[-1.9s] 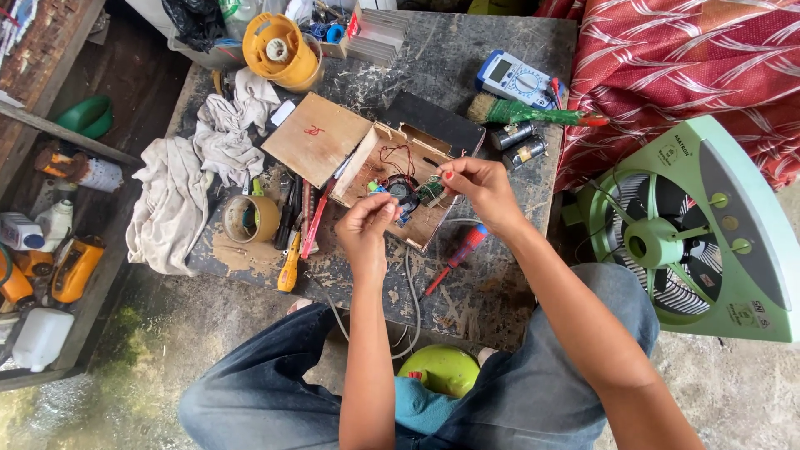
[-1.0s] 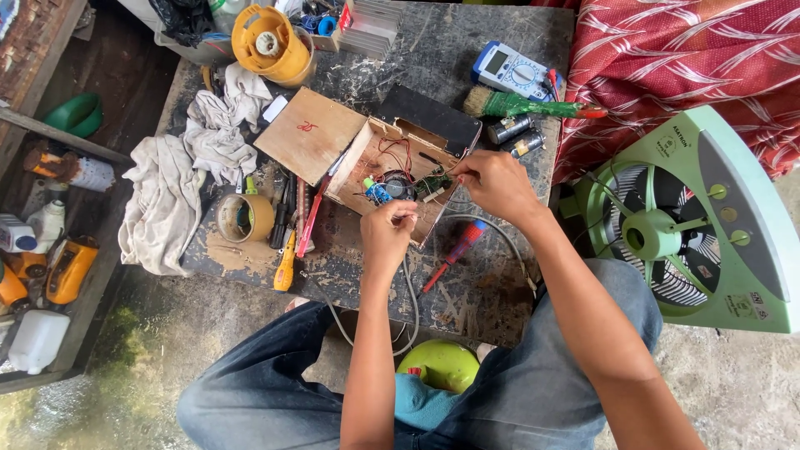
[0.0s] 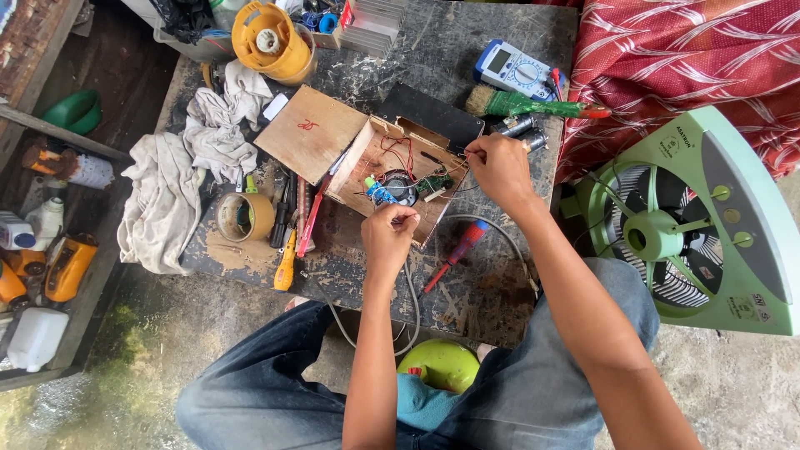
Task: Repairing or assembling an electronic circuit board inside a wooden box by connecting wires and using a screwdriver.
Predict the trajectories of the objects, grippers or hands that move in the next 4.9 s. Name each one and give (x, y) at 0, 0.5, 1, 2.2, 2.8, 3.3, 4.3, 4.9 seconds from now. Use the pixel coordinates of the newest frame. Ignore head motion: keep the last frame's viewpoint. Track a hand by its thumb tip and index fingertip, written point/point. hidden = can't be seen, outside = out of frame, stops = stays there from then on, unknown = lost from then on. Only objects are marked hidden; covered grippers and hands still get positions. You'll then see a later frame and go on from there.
black panel: (432, 116) (432, 116) (432, 116) (432, 116) (432, 116) (432, 116) (432, 116) (448, 134)
thin white wire: (441, 185) (438, 183) (432, 179) (433, 173) (430, 153) (434, 145) (434, 145) hidden
left hand: (416, 219)/(416, 215) (412, 218)/(413, 214) (402, 213)/(410, 205) (384, 208)/(398, 201) (384, 200)/(363, 180) (456, 214)/(441, 197) (439, 225)/(441, 208) (407, 244)/(418, 232)
right hand: (472, 156)/(468, 152) (466, 157)/(462, 155) (454, 156)/(449, 148) (466, 142)/(459, 134) (466, 138)/(466, 118) (494, 125)/(484, 105) (492, 167)/(477, 139) (488, 235)/(469, 225)

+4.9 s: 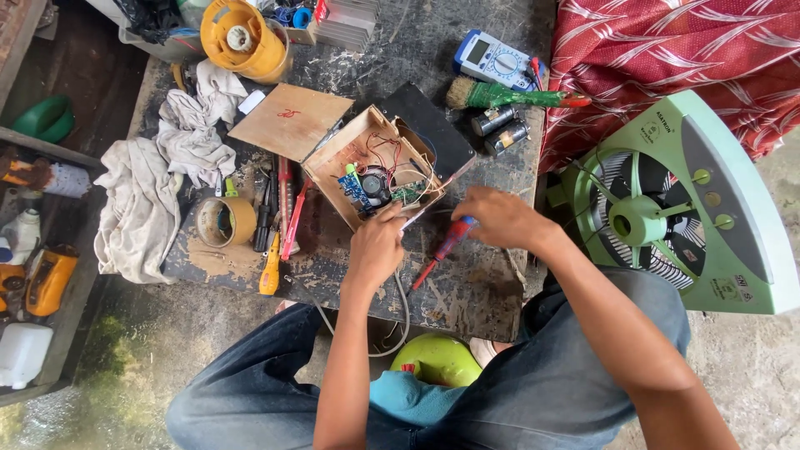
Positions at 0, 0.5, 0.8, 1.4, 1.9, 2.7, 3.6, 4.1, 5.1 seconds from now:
black panel: (428, 130) (432, 143) (434, 156) stops
red and blue screwdriver: (446, 247) (450, 247) (510, 203) (525, 147) (512, 156) (505, 162) (494, 161) (502, 154) (504, 160)
left hand: (393, 242)/(404, 229) (373, 251)/(390, 238) (354, 253)/(372, 237) (443, 187)/(446, 153) (451, 192)/(448, 162) stops
right hand: (474, 229)/(455, 220) (471, 243)/(461, 230) (535, 196)/(521, 173) (533, 140)/(527, 129) (511, 161)/(515, 143) (499, 172)/(512, 136) (506, 169)/(502, 137) (506, 166)/(521, 125) (497, 172)/(521, 141)

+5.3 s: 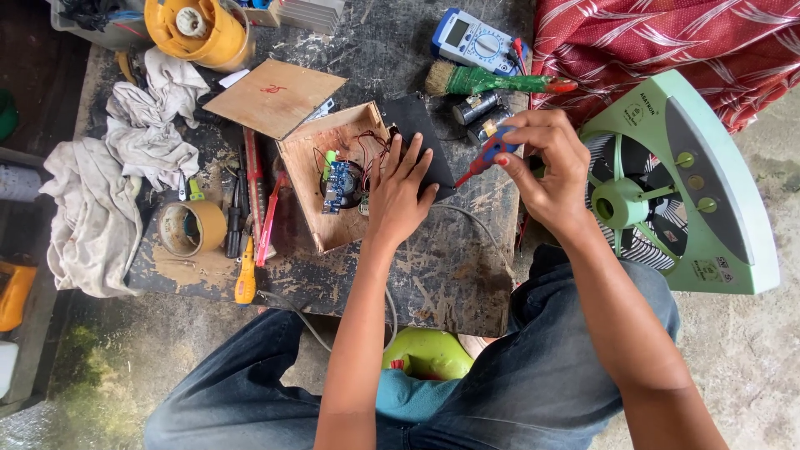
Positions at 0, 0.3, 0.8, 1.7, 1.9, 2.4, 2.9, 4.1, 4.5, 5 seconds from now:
right hand: (495, 151)/(506, 132) (487, 164)/(506, 136) (493, 155)/(504, 143) (505, 153)/(507, 129) (514, 151)/(511, 123) (509, 153)/(495, 135) (511, 151)/(512, 133) (514, 158)/(494, 139) (504, 157)/(514, 141) (506, 153)/(502, 125)

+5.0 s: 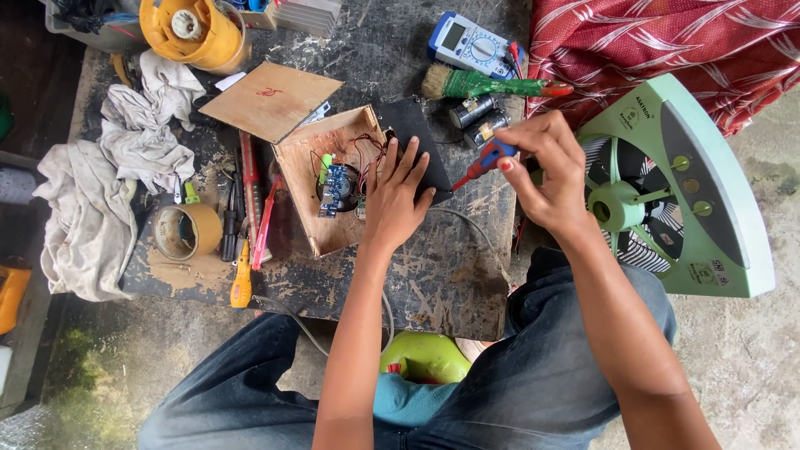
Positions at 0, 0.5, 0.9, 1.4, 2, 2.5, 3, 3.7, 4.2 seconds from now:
black panel: (415, 150) (415, 150) (415, 151) (415, 151) (415, 150) (415, 150) (415, 156) (419, 169) (422, 186)
red and blue screwdriver: (486, 160) (488, 163) (483, 166) (479, 160) (489, 153) (520, 138) (501, 149) (525, 128) (509, 112)
left hand: (432, 189)/(427, 156) (432, 189)/(427, 157) (432, 188)/(427, 157) (432, 189)/(427, 155) (432, 189)/(426, 156) (431, 189)/(428, 156) (424, 133)/(401, 87) (429, 151)/(411, 103) (439, 156)/(440, 135)
right hand: (502, 157)/(498, 129) (501, 162)/(497, 138) (493, 166)/(478, 139) (480, 151)/(489, 127) (484, 147)/(511, 119) (548, 120)/(556, 92) (506, 142)/(519, 111) (547, 114)/(565, 85) (524, 115)/(540, 88)

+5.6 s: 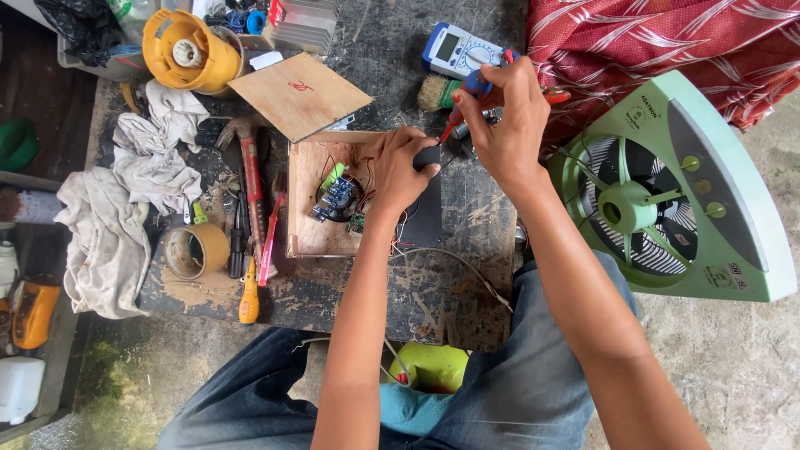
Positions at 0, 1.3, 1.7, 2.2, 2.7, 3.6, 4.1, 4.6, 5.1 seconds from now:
red and blue screwdriver: (462, 105) (459, 108) (479, 104) (474, 109) (466, 101) (474, 107) (458, 106) (470, 112) (470, 108)
right hand: (458, 89)/(484, 74) (477, 100)/(460, 76) (481, 82)/(496, 64) (479, 84)/(502, 82) (469, 88)/(482, 60) (472, 90)/(503, 86) (458, 92)/(465, 72) (480, 102)/(485, 80) (468, 87)/(493, 72)

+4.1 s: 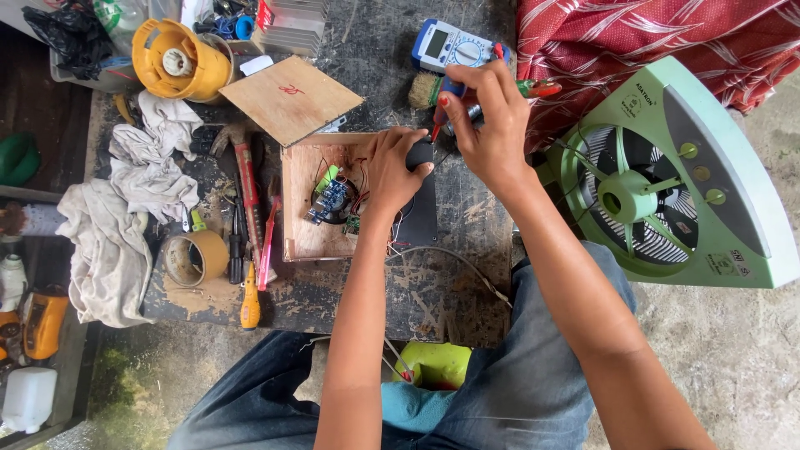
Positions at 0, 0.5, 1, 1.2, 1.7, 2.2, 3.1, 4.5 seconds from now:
red and blue screwdriver: (445, 105) (457, 111) (457, 106) (447, 108) (443, 106) (446, 111) (480, 101) (413, 127)
left hand: (433, 159)/(425, 134) (429, 164)/(428, 138) (430, 165)/(429, 138) (430, 165)/(429, 143) (431, 164)/(429, 144) (429, 164)/(429, 146) (428, 165)/(428, 139) (419, 193)/(390, 158)
right hand: (444, 91)/(450, 70) (465, 100)/(471, 77) (455, 85)/(478, 69) (453, 103)/(449, 78) (444, 97)/(452, 71) (445, 110)/(455, 83) (498, 82)/(518, 64) (418, 131)/(425, 100)

